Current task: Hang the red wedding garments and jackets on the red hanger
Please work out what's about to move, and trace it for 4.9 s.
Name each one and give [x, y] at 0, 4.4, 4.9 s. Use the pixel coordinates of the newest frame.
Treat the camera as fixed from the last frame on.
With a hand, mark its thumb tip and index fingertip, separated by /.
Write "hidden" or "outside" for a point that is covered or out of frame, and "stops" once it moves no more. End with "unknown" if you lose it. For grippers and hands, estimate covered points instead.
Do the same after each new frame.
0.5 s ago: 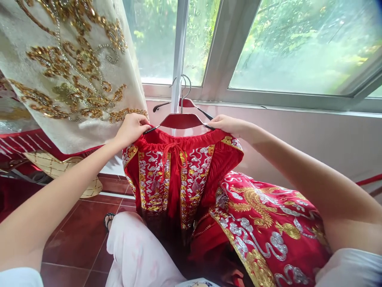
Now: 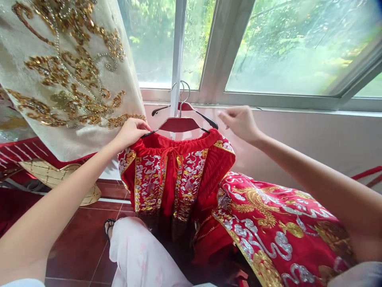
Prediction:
red embroidered jacket: [278, 227] hidden [93, 153]
red embroidered skirt: [173, 179] [162, 191] [162, 191]

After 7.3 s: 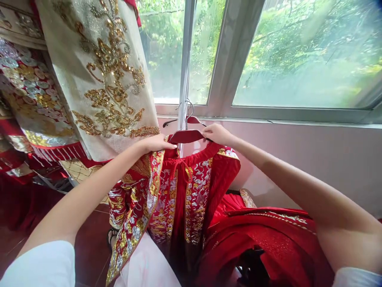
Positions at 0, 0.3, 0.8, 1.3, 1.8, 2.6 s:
red embroidered jacket: [136, 195] [139, 197] [141, 194] [138, 199] [135, 205] hidden
red embroidered skirt: [188, 191] [185, 193] [185, 193] [185, 193] [180, 189] [184, 190]
red hanger with metal hook: [186, 136] [186, 134] [189, 134] [189, 134] [192, 133] [196, 136]
left hand: [176, 150]/[174, 151] [175, 151]/[173, 151] [179, 150]/[177, 150] [193, 141]/[206, 134] [194, 140]/[197, 139] [195, 138]/[200, 139]
right hand: [203, 138]/[200, 142] [195, 142]/[198, 139] [188, 154]/[195, 158] unknown

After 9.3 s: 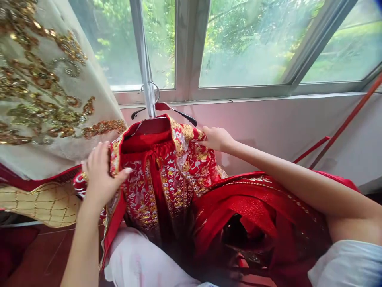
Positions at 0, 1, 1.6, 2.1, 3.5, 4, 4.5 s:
red embroidered jacket: [170, 171] [150, 177] [149, 183] [158, 177] [163, 178] [143, 177] [155, 178]
right hand: [197, 143]/[199, 134] [188, 144]/[189, 143] [189, 144]/[188, 139] [198, 131]/[193, 134] [193, 141]/[190, 135] [189, 148]/[185, 134] [190, 144]/[182, 139]

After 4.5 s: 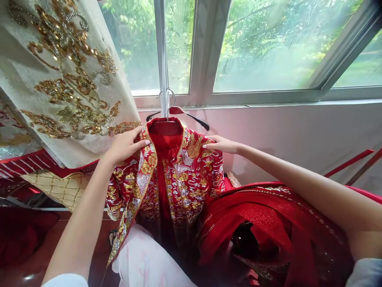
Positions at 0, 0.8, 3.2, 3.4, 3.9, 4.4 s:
red embroidered jacket: [166, 175] [168, 175] [170, 159] [166, 160] stops
left hand: [148, 139]/[146, 128] [154, 136]/[153, 140] [177, 222]/[175, 217] [181, 226]/[179, 221] [183, 226]/[182, 220] [183, 227]/[184, 221]
right hand: [202, 146]/[194, 141] [212, 147]/[202, 144] unknown

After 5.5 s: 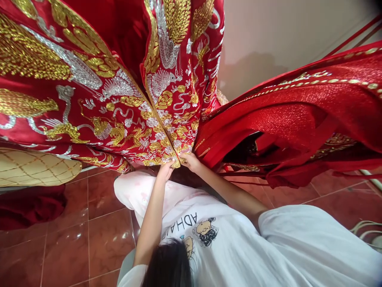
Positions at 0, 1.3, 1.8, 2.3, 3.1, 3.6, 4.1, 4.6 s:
red embroidered jacket: [134, 100] [139, 99] [136, 102] [144, 115] [130, 116] [144, 130] [145, 141] [144, 138]
red embroidered skirt: hidden hidden hidden [161, 170] [163, 177] hidden hidden hidden
red hanger with metal hook: outside outside outside outside outside [133, 23] [128, 82] [121, 86]
left hand: [175, 159]/[174, 155] [167, 156]/[166, 155] [165, 154]/[164, 153] [160, 151]/[160, 151] [14, 80]/[30, 82] [65, 94]/[58, 87] [85, 129]/[85, 125] [85, 132]/[83, 126]
right hand: [178, 155]/[181, 151] [164, 139]/[166, 141] [147, 115]/[150, 118] outside/[149, 10] [182, 21]/[184, 16] [207, 64]/[214, 58] [187, 95]/[190, 94] [182, 92]/[185, 91]

